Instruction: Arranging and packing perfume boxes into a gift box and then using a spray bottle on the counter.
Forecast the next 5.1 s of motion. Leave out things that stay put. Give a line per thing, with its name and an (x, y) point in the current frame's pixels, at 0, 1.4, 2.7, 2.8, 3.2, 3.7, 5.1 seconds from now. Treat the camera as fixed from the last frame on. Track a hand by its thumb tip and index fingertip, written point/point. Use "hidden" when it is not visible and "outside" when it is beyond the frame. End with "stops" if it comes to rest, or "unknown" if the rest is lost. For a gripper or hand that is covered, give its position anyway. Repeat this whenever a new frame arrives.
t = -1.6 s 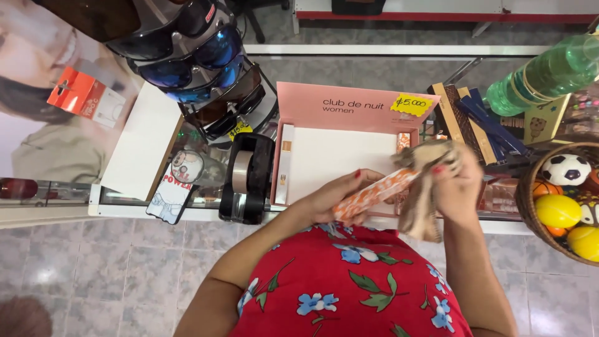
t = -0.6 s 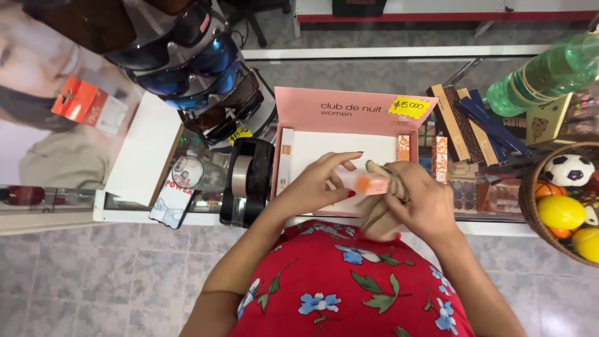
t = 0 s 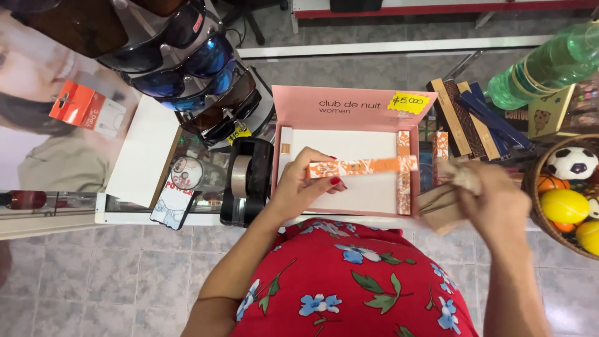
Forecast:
beige cleaning cloth: (447, 198) (493, 168) stops
orange floral perfume box: (363, 168) (390, 178) (397, 172) (398, 172) (396, 164) stops
orange floral perfume box: (442, 154) (442, 154) (442, 154) (442, 154) (457, 168) (405, 183) (377, 171)
left hand: (333, 179)/(331, 165) (343, 200)/(350, 177) (390, 207)/(394, 169) (391, 204)/(394, 165) (392, 181)/(396, 151) (389, 145)/(387, 129) (366, 165)/(363, 141)
right hand: (457, 183)/(465, 167) (444, 171)/(453, 158) (419, 186)/(414, 170) (430, 182)/(427, 173) (450, 183)/(461, 156) (406, 208)/(409, 175) (368, 194)/(390, 164)

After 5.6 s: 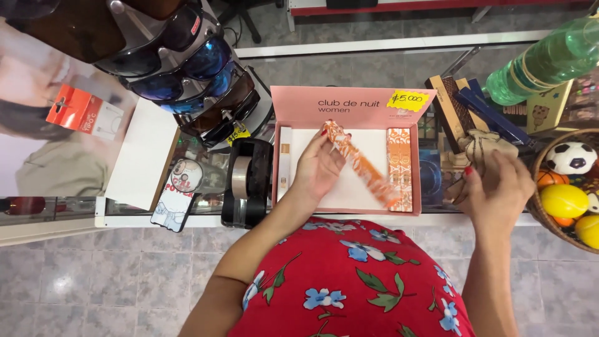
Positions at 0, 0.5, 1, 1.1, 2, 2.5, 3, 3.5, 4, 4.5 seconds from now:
beige cleaning cloth: (482, 159) (419, 202) (353, 246) (379, 236) (386, 180) (466, 193) (448, 208) (447, 210) (447, 173) (451, 172)
orange floral perfume box: (362, 165) (357, 193) (354, 189) (358, 191) (379, 162) (365, 157) (384, 172) stops
left hand: (328, 135)/(329, 128) (355, 147)/(363, 144) (352, 148)/(359, 147) (352, 145)/(358, 143) (384, 165)/(382, 148) (360, 123)/(361, 113) (369, 149)/(379, 132) (366, 158)/(374, 133) (367, 177)/(390, 167) (365, 169)/(378, 162)
right hand: (462, 176)/(481, 157) (435, 226)/(440, 205) (378, 247)/(366, 239) (402, 232)/(388, 221) (365, 185)/(375, 167) (454, 201)/(464, 183) (413, 224)/(445, 167) (419, 219)/(436, 177) (441, 150)/(443, 140) (441, 139)/(450, 128)

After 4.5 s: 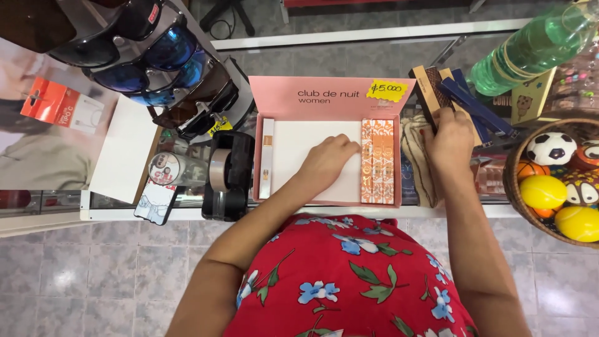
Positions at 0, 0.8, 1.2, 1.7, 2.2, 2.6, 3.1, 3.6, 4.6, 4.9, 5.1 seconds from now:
beige cleaning cloth: (419, 161) (419, 161) (419, 161) (419, 161) (419, 161) (419, 161) (419, 161) (419, 161) (334, 181) (406, 155) (382, 144)
tan and brown perfume box: (426, 94) (427, 91) (427, 93) (427, 93) (425, 90) (424, 87) (480, 110) (366, 154) (369, 165) (365, 180) (383, 160)
left hand: (348, 159)/(362, 152) (361, 170)/(369, 172) (354, 173)/(357, 176) (361, 156)/(366, 137) (356, 167)/(356, 135) (342, 158)/(341, 138) (373, 162)/(382, 145) (360, 146)/(368, 131) (360, 164)/(372, 146) (372, 173)/(377, 149) (377, 183)/(364, 158)
right hand: (427, 128)/(436, 116) (428, 131)/(436, 117) (429, 131)/(437, 116) (429, 130)/(436, 116) (423, 127)/(431, 111) (424, 112)/(436, 95) (480, 127)/(478, 108) (388, 169)/(388, 159) (370, 189)/(359, 185) (424, 144)/(410, 131) (402, 150)/(411, 131)

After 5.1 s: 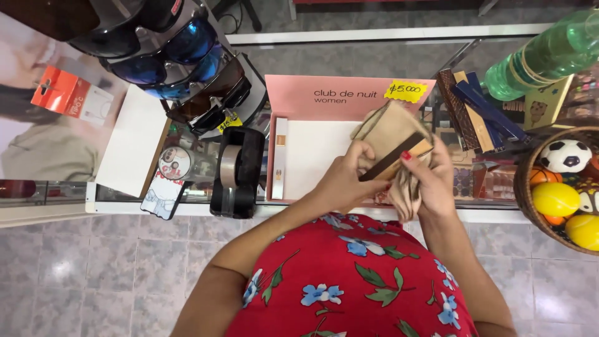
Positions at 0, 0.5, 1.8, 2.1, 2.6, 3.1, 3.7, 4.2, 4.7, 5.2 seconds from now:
beige cleaning cloth: (393, 145) (386, 164) (438, 185) (441, 183) (437, 188) (451, 167) (439, 154) stops
tan and brown perfume box: (393, 161) (404, 157) (375, 164) (372, 161) (371, 156) stops
tan and brown perfume box: (480, 127) (480, 127) (480, 127) (480, 127) (480, 127) (480, 127) (465, 111) (464, 107) (441, 162) (376, 144)
left hand: (386, 184)/(374, 159) (357, 174)/(343, 128) (372, 166)/(367, 137) (355, 165)/(353, 133) (350, 159)/(352, 126) (352, 160)/(354, 132) (341, 153)/(345, 131) (356, 167)/(362, 135) (364, 145)/(390, 155) (362, 162)/(376, 151)
right hand: (412, 151)/(422, 132) (381, 171)/(405, 143) (436, 174)/(456, 155) (439, 175)/(460, 158) (435, 177)/(450, 153) (459, 148)/(455, 158) (471, 134)/(462, 123) (478, 135)/(482, 122) (495, 157)/(515, 134) (433, 151)/(433, 135)

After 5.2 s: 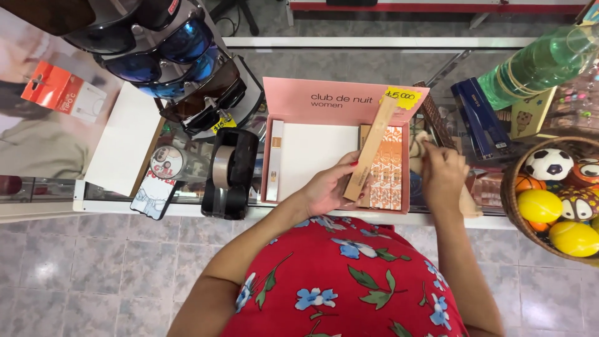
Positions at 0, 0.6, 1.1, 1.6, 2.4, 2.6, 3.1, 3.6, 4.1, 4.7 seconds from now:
beige cleaning cloth: (431, 164) (443, 157) (367, 185) (382, 188) (421, 211) (418, 221) (417, 210) (415, 215) (413, 216) (382, 182)
tan and brown perfume box: (371, 149) (382, 161) (393, 167) (385, 186) (361, 194) (355, 198) (369, 183) (369, 195) (368, 194) (370, 201)
left hand: (356, 166)/(371, 157) (358, 167)/(374, 154) (363, 184)/(377, 165) (358, 185)/(370, 186) (332, 181)/(339, 185) (311, 153)/(342, 184) (322, 160)/(315, 138) (336, 175)/(336, 156) (335, 171)/(341, 148) (349, 165)/(343, 147)
right hand: (426, 158)/(427, 142) (443, 166)/(449, 154) (376, 187)/(389, 195) (371, 195)/(365, 185) (405, 207)/(410, 198) (390, 213)/(389, 207) (395, 213)/(407, 198) (393, 217)/(408, 202) (390, 222)/(405, 199) (377, 203)/(377, 166)

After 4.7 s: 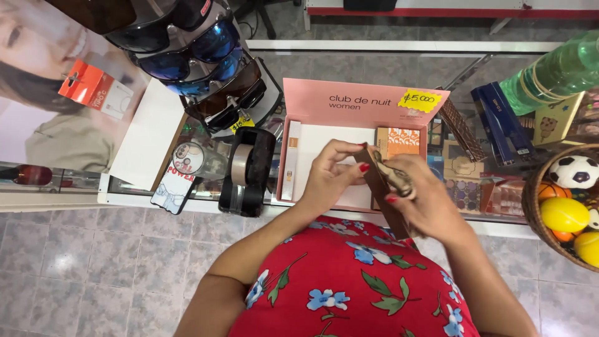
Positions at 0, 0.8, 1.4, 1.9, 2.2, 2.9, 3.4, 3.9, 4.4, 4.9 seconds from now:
beige cleaning cloth: (396, 180) (469, 190) (446, 140) (471, 155) (419, 172) (399, 168) (448, 168) (389, 186) (388, 192) (411, 165)
tan and brown perfume box: (384, 192) (363, 170) (367, 165) (367, 162) (366, 140) stops
dark brown patterned perfume box: (461, 131) (461, 131) (461, 131) (465, 107) (400, 155) (366, 163) (383, 160) (425, 185) (431, 196) (378, 173)
left hand: (363, 161)/(357, 143) (372, 146)/(365, 123) (361, 160)/(363, 136) (370, 157)/(376, 129) (392, 158)/(398, 143) (352, 165)/(339, 152) (330, 165)/(316, 153) (359, 181)/(344, 169) (363, 186)/(351, 167) (366, 198)/(370, 170)
right hand: (389, 201)/(391, 164) (461, 188)/(476, 206) (466, 140)/(468, 124) (472, 158)/(486, 130) (428, 190)/(428, 163) (399, 174)/(403, 156) (440, 163)/(451, 153) (373, 189)/(379, 186) (370, 178)/(376, 175) (400, 163)/(413, 141)

